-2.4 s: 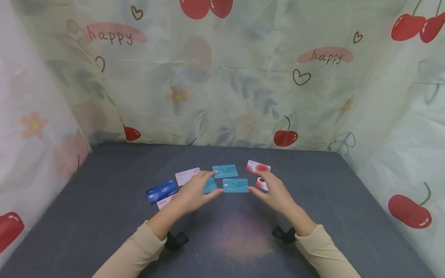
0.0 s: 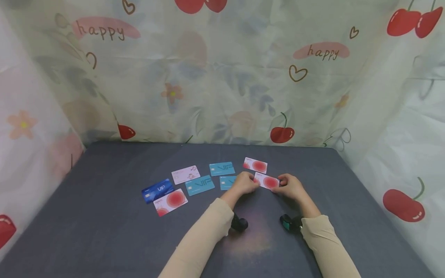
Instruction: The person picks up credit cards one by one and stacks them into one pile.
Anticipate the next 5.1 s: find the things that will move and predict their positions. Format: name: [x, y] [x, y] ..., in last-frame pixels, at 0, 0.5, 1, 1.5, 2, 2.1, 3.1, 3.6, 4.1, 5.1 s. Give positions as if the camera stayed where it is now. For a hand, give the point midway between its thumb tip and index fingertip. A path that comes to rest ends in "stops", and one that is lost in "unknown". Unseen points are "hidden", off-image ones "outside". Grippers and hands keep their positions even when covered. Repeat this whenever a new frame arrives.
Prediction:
white card with red circles: [267, 181] [267, 182] [268, 182] [268, 183] [269, 181] [269, 181] [260, 181] [256, 181] [251, 183] [242, 187]
left hand: [255, 180] [256, 182] [257, 184] [259, 184] [258, 181] [258, 180] [248, 176] [244, 178] [240, 179] [230, 184]
right hand: [273, 182] [274, 183] [274, 184] [275, 183] [276, 181] [276, 181] [268, 180] [265, 180] [261, 181] [251, 184]

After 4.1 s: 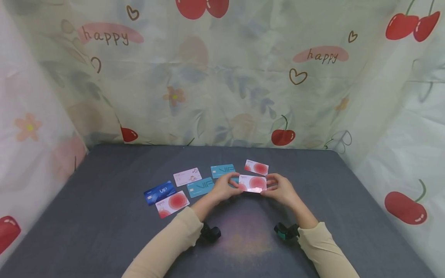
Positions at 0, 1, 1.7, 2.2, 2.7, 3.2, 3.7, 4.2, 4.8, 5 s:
white card with red circles: [252, 184] [243, 188] [233, 192] [225, 196] [220, 201] [219, 204] [219, 208] stops
left hand: [241, 181] [231, 186] [221, 190] [213, 195] [208, 199] [207, 202] [207, 205] stops
right hand: [262, 183] [252, 186] [243, 190] [236, 195] [232, 198] [230, 202] [230, 204] stops

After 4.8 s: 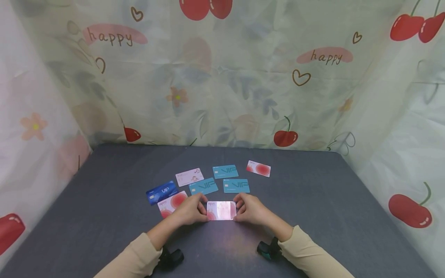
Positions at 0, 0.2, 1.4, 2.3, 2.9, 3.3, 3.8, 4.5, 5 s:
left hand: [209, 208] [209, 208] [209, 207] [206, 202] [213, 194] [220, 191] [228, 183] [235, 170] [239, 168]
right hand: [233, 208] [233, 208] [233, 208] [237, 202] [242, 194] [247, 191] [256, 185] [266, 177] [268, 174]

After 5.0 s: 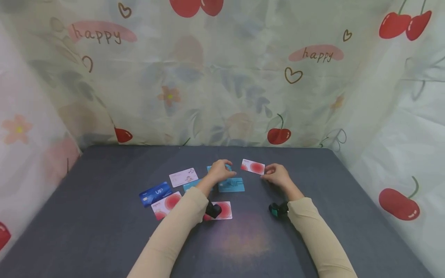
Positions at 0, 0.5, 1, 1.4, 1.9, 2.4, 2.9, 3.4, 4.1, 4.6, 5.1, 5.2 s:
left hand: [234, 168] [241, 166] [244, 167] [245, 169] [245, 170] [244, 170] [241, 169] [243, 167] [240, 165] [238, 167] stops

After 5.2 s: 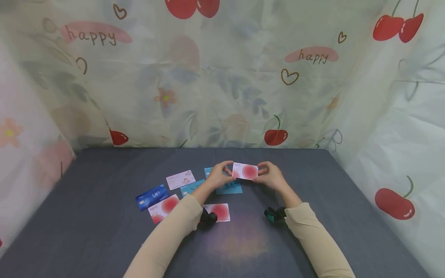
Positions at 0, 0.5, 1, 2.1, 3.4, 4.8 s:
white card with red circles: [245, 171] [243, 173] [240, 176] [232, 183] [219, 193] [214, 203]
left hand: [234, 169] [232, 171] [229, 174] [219, 182] [207, 192] [203, 202]
right hand: [255, 171] [253, 172] [251, 176] [242, 181] [230, 190] [226, 200]

